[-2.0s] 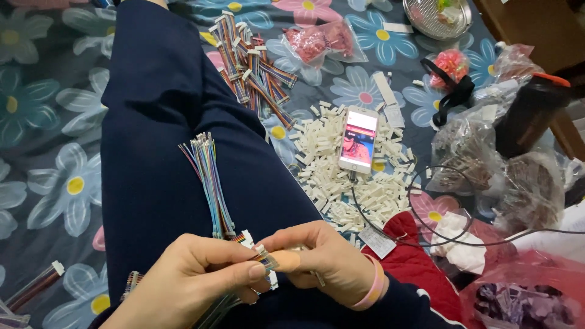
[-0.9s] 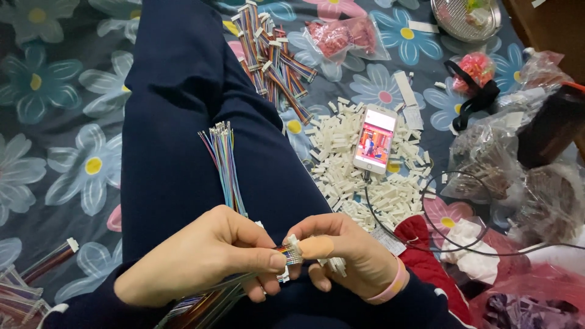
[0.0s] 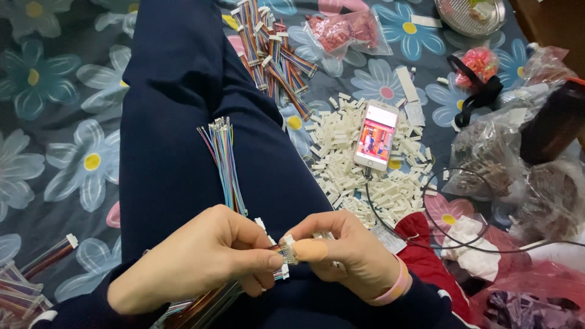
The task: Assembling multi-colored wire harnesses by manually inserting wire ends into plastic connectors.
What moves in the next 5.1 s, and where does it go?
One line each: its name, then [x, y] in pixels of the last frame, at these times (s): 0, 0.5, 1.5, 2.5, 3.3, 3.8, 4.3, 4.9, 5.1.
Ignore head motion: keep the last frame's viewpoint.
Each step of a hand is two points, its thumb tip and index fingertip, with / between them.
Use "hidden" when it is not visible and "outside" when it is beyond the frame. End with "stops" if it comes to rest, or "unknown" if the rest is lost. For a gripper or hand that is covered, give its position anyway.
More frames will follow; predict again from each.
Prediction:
multi-colored wire bundle: [222, 292] [221, 294] [225, 280] [225, 247] [226, 252] [263, 240] [271, 246] [272, 250] [273, 250]
handful of white plastic connectors: [329, 251] [321, 245] [322, 242] [322, 244] [322, 248] stops
left hand: [278, 262]/[275, 280] [274, 260]/[273, 276] [263, 245]/[266, 271] [262, 248]/[259, 254] [270, 254]/[258, 242] [260, 249]/[258, 241] [268, 251]/[268, 235] [266, 251]/[267, 238] [267, 255]/[270, 240]
right hand: [303, 248]/[292, 244] [290, 255]/[284, 251] [292, 248]/[284, 244] [291, 252]/[284, 250] [294, 240]/[287, 235] [295, 241]/[286, 236] [292, 245]/[286, 240] stops

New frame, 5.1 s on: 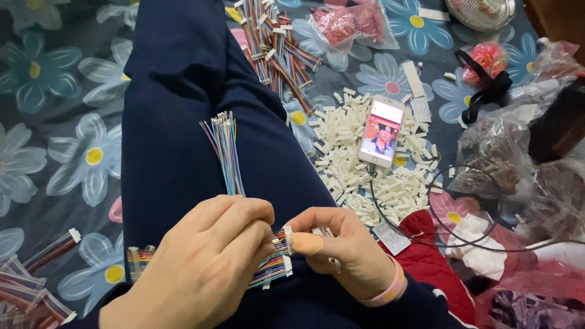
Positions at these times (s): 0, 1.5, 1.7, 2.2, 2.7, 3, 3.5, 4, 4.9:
multi-colored wire bundle: [276, 243] [240, 238] [241, 237] [237, 237] [253, 236] [237, 231] [210, 249] [217, 271] [221, 248]
white plastic connector: [288, 239] [285, 235] [283, 235] [284, 231] [279, 230] [283, 224] [281, 228] [277, 262] [277, 244]
handful of white plastic connectors: [326, 245] [321, 234] [320, 233] [319, 231] [314, 232] [324, 256] [323, 258] [315, 247] hidden
left hand: [270, 248]/[273, 234] [268, 238]/[256, 250] [272, 242]/[256, 248] [262, 249]/[246, 255] [265, 249]/[251, 255] [262, 250]/[257, 242] [261, 259]/[266, 246] [214, 217]/[212, 218] [220, 169]/[214, 178]
right hand: [298, 241]/[288, 235] [294, 240]/[287, 235] [292, 241]/[284, 235] [290, 234]/[282, 230] [285, 234]/[278, 228] [293, 226]/[281, 223] [292, 229]/[280, 226] [284, 261]/[278, 261] [271, 182]/[270, 184]

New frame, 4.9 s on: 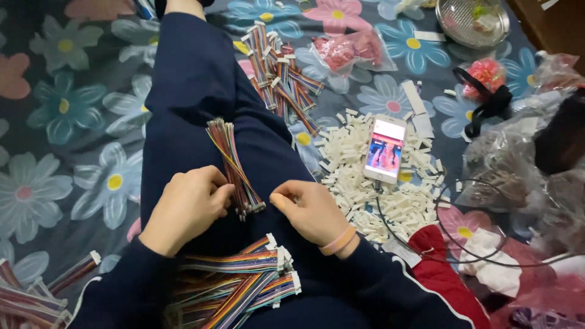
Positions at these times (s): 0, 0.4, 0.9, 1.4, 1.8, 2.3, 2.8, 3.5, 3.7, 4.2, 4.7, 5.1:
multi-colored wire bundle: [236, 167] [247, 167] [259, 166] [262, 164] [235, 174] [237, 177] [259, 265] [259, 278] [260, 265] [238, 292] stops
white plastic connector: hidden hidden hidden hidden hidden hidden hidden hidden hidden [285, 227] [280, 240] [282, 247]
handful of white plastic connectors: hidden hidden [318, 255] [311, 237] [306, 239] [303, 251] [309, 237] [320, 214] [320, 225] [319, 249] [318, 246] [318, 244]
left hand: [228, 188]/[223, 197] [243, 202]/[242, 218] [270, 211]/[283, 216] [283, 223]/[302, 213] [255, 192]/[272, 184] [251, 198]/[273, 199] [277, 228]/[291, 241] [282, 237]/[298, 244] [281, 231]/[288, 228] [271, 256]/[284, 267] [272, 264]/[284, 260] [274, 279]/[284, 280]
right hand: [275, 199]/[275, 202] [266, 203]/[271, 210] [295, 213]/[292, 243] [289, 238]/[276, 238] [282, 242]/[277, 252] [275, 256]/[264, 256] [312, 211]/[289, 216] [283, 216]/[278, 226] [288, 206]/[280, 212] [295, 226]/[280, 220] [290, 235]/[278, 242] [294, 258]/[282, 254]

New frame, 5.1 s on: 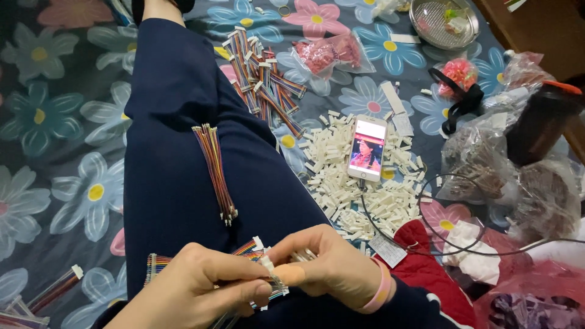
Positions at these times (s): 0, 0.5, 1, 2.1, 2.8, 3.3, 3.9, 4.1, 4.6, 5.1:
multi-colored wire bundle: [224, 315] [216, 311] [213, 316] [212, 317] [212, 317] [208, 318] [209, 320] [208, 322] [207, 315] [219, 298]
white plastic connector: [268, 262] [284, 257] [282, 262] [276, 266] [272, 260] [267, 258] [268, 259] [267, 264] [267, 262] [267, 259]
handful of white plastic connectors: [304, 256] [329, 265] [329, 269] [311, 253] [308, 252] [305, 254] [306, 258] [302, 259] [305, 257] [304, 253]
left hand: [261, 296]/[272, 296] [272, 278]/[270, 295] [268, 278]/[267, 296] [261, 281]/[261, 298] [261, 279]/[262, 294] [260, 273]/[262, 292] [257, 274]/[250, 294] [258, 277]/[249, 302] [259, 272]/[253, 297] [251, 260]/[248, 280]
right hand: [280, 273]/[269, 269] [293, 257]/[283, 257] [293, 265]/[283, 262] [286, 270]/[278, 269] [281, 265]/[273, 264] [275, 266]/[269, 263] [276, 270]/[272, 268] [273, 273]/[269, 271] [273, 270]/[269, 268] [276, 265]/[271, 264]

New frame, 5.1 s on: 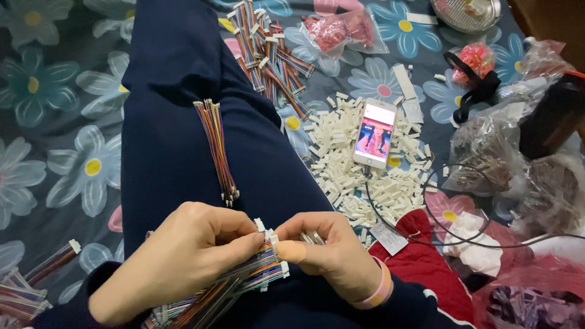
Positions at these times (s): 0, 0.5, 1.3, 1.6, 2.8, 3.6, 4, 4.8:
multi-colored wire bundle: [224, 279] [227, 251] [247, 240] [238, 243] [251, 245] [216, 243] stops
multi-colored wire bundle: hidden hidden hidden hidden hidden [225, 148] [243, 142] [221, 193]
handful of white plastic connectors: [312, 239] [315, 240] [308, 237] [309, 233] [303, 238] hidden hidden [299, 249]
left hand: [258, 243]/[253, 262] [261, 251]/[248, 269] [258, 242]/[248, 255] [264, 244]/[255, 261] [257, 248]/[253, 256] [232, 185]/[227, 199] [256, 221]/[275, 205] [184, 156]/[216, 162]
right hand: [282, 248]/[277, 248] [285, 250]/[278, 248] [278, 241]/[275, 237] [282, 236]/[276, 234] [277, 243]/[271, 243] [281, 216]/[271, 229] [262, 218]/[272, 238] [271, 257]/[262, 263]

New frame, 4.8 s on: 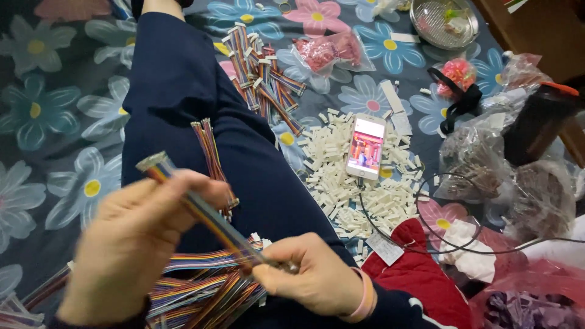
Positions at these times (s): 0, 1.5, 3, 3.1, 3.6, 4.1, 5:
multi-colored wire bundle: [208, 215] [230, 283] [234, 293] [236, 292] [231, 295] [241, 277] [217, 307]
handful of white plastic connectors: [289, 267] [306, 230] hidden hidden [307, 264] [304, 264] [299, 264]
left hand: [171, 181]/[203, 185] [260, 242]/[269, 244] [267, 252]/[274, 267] [266, 253]/[276, 269] [266, 248]/[278, 255] [257, 244]/[267, 239] [253, 266]/[265, 281]
right hand: [261, 276]/[252, 282] [274, 227]/[263, 226] [271, 230]/[254, 232] [266, 231]/[255, 241] [277, 224]/[262, 232] [283, 214]/[266, 214] [269, 231]/[247, 224]

